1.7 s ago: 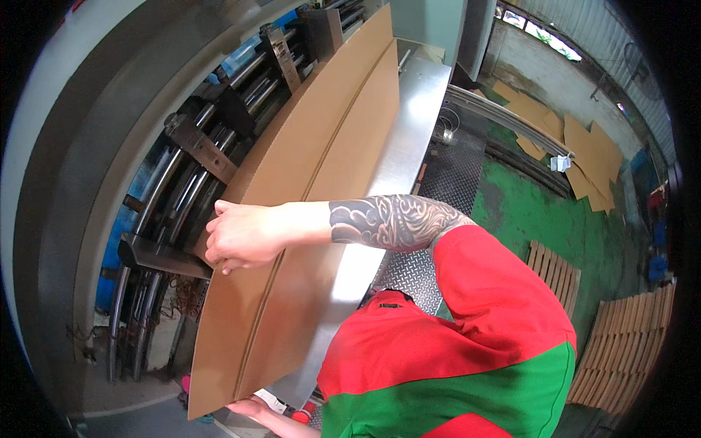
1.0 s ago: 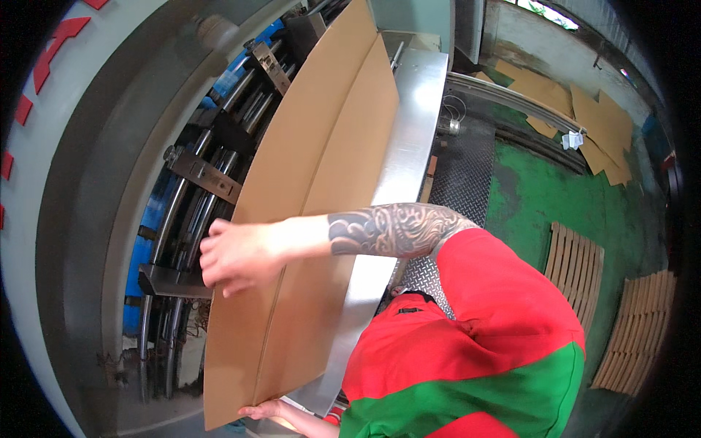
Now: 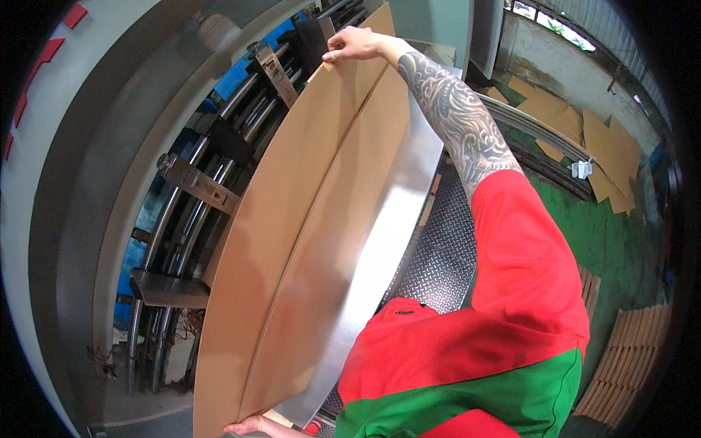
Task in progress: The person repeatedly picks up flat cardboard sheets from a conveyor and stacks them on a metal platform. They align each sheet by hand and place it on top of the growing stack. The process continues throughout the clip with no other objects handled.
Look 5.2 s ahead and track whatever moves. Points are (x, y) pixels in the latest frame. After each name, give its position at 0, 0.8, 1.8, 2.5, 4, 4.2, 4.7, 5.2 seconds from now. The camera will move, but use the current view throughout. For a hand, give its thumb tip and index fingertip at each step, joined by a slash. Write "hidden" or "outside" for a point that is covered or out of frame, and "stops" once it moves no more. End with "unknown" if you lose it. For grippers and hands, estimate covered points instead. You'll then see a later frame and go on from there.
stack of brown cardboard sheets: (298, 224) (302, 222) (308, 261) (292, 297) (295, 304) (305, 285) (301, 280) (285, 320)
left hand: (222, 429)/(218, 413) (218, 426)/(216, 411) outside/(220, 411) (229, 433)/(225, 405) (234, 418)/(237, 394) (228, 432)/(216, 405) (241, 408)/(239, 399) (248, 401)/(246, 392)
right hand: (322, 62)/(337, 56) (288, 106)/(281, 83) (300, 259)/(275, 238) (315, 256)/(284, 228) (330, 239)/(300, 213) (328, 239)/(296, 211) (326, 243)/(294, 214) (331, 224)/(298, 197)

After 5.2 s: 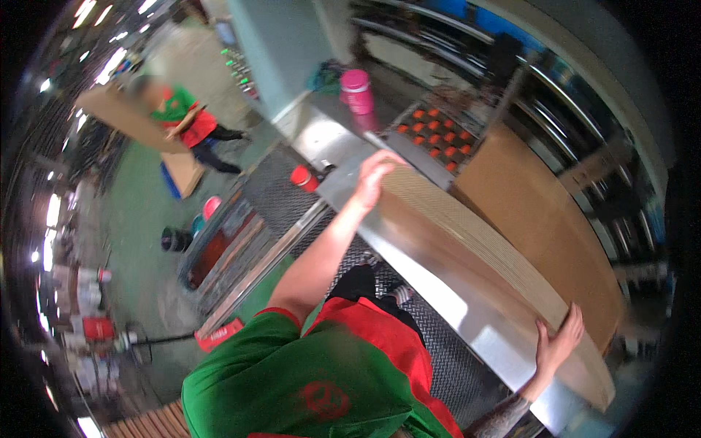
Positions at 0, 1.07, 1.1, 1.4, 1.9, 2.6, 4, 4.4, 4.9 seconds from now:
stack of brown cardboard sheets: (487, 257) (465, 267) (463, 264) (467, 269) (470, 265) (477, 272) (502, 305) (572, 410) (551, 273)
stack of brown cardboard sheets: (126, 118) (126, 118) (126, 118) (126, 118) (126, 118) (126, 118) (466, 110) (538, 230) (507, 278)
left hand: (389, 169)/(401, 167) (320, 243)/(327, 240) (313, 251)/(320, 249) (269, 258)/(274, 256) (128, 199)/(124, 188) (80, 129)/(85, 116) (272, 51)/(273, 11) (370, 183)/(367, 129) (439, 259)/(440, 216)
right hand: (542, 323)/(575, 304) (543, 301)/(573, 279) (544, 300)/(574, 279) (551, 293)/(579, 273) (547, 289)/(576, 267) (547, 289)/(574, 269) (539, 293)/(571, 270) (541, 335)/(552, 326) unknown

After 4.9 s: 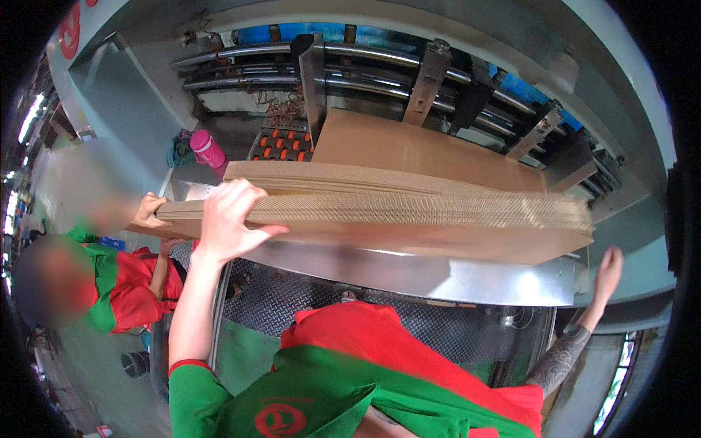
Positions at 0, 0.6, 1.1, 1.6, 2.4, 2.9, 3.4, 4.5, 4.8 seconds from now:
stack of brown cardboard sheets: (389, 183) (377, 174) (391, 216) (354, 210) (346, 212) (343, 209) (359, 215) (360, 212) (368, 218)
stack of brown cardboard sheets: (372, 217) (303, 235) (285, 218) (274, 234) (236, 220) (283, 225) (354, 234) hidden hidden
left hand: (284, 231)/(261, 198) (344, 256)/(341, 230) (363, 252)/(365, 198) (286, 206)/(256, 167) (122, 194)/(134, 182) (162, 199)/(178, 186) (214, 207)/(229, 196) (225, 187)/(247, 172) (231, 190)/(257, 173)
right hand: (604, 245)/(610, 239) (454, 160)/(460, 158) (462, 268)/(461, 209) (466, 263)/(465, 206) (480, 284)/(484, 221) (467, 276)/(478, 212) (463, 277)/(472, 213) (484, 271)/(495, 218) (483, 275)/(494, 222)

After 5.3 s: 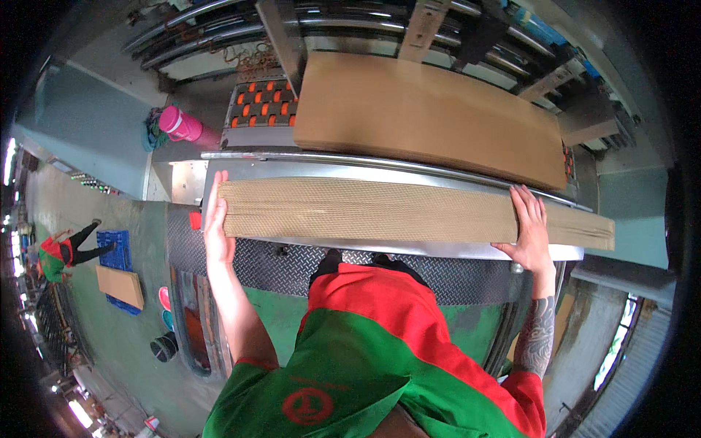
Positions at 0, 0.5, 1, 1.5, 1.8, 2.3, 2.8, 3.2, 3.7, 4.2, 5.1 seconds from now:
stack of brown cardboard sheets: (400, 211) (411, 200) (403, 192) (369, 196) (340, 203) (337, 210) (379, 210) (309, 194) (303, 162) (322, 168) (333, 179)
left hand: (220, 199)/(218, 175) (242, 176)/(233, 158) (218, 162)/(227, 153) (241, 148)/(245, 147) (262, 150)/(255, 149) (265, 161)/(253, 153) (253, 171)/(243, 162) (223, 187)/(233, 172) (217, 180)/(209, 183) stops
right hand: (497, 246)/(513, 188) (495, 236)/(513, 179) (495, 224)/(513, 171) (444, 206)/(464, 149) (359, 159)/(374, 116) (346, 153)/(360, 148) (255, 153)/(278, 141) (205, 194)/(210, 172) (231, 235)/(234, 209) (230, 247)/(242, 231) (234, 248)/(244, 234)

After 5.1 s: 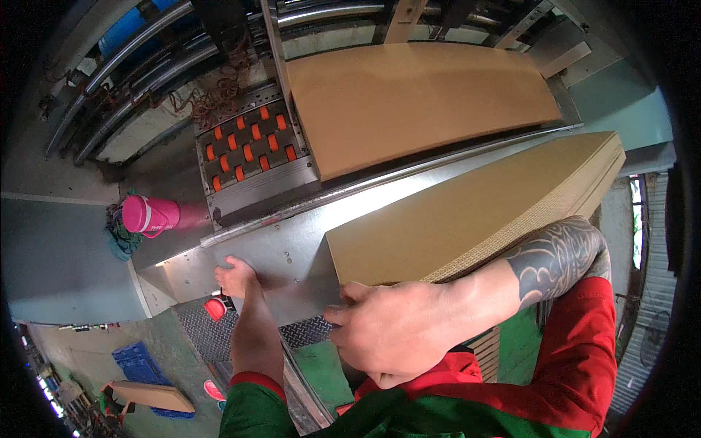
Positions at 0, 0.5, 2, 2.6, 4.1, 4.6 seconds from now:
stack of brown cardboard sheets: (471, 219) (462, 214) (458, 213) stops
right hand: (384, 369)/(381, 343) (375, 372)/(372, 348) stops

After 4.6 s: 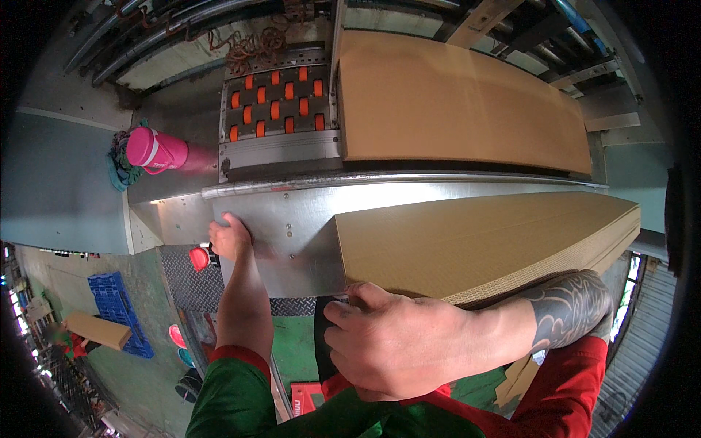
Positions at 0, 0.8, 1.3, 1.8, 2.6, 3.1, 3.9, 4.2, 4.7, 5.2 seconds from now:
stack of brown cardboard sheets: (487, 243) (486, 241) (486, 240) (487, 240) (486, 239) (482, 245) (454, 327) (488, 303) (526, 246) (517, 258)
left hand: (224, 213)/(216, 224) (224, 214)/(217, 224) (224, 215)/(216, 224) (224, 214)/(217, 225) (224, 215)/(216, 225) (228, 214)/(217, 222) (317, 358)/(307, 358) (306, 322)/(273, 313) (375, 258)/(310, 256) (395, 316)/(354, 311)
right hand: (354, 380)/(369, 354) (350, 382)/(362, 354) (355, 381)/(368, 353) (356, 382)/(368, 354) (349, 374)/(362, 353) (364, 377)/(366, 340) (365, 310)/(339, 288) (395, 290)/(350, 221) (521, 261)/(529, 169) (483, 249)/(492, 175)

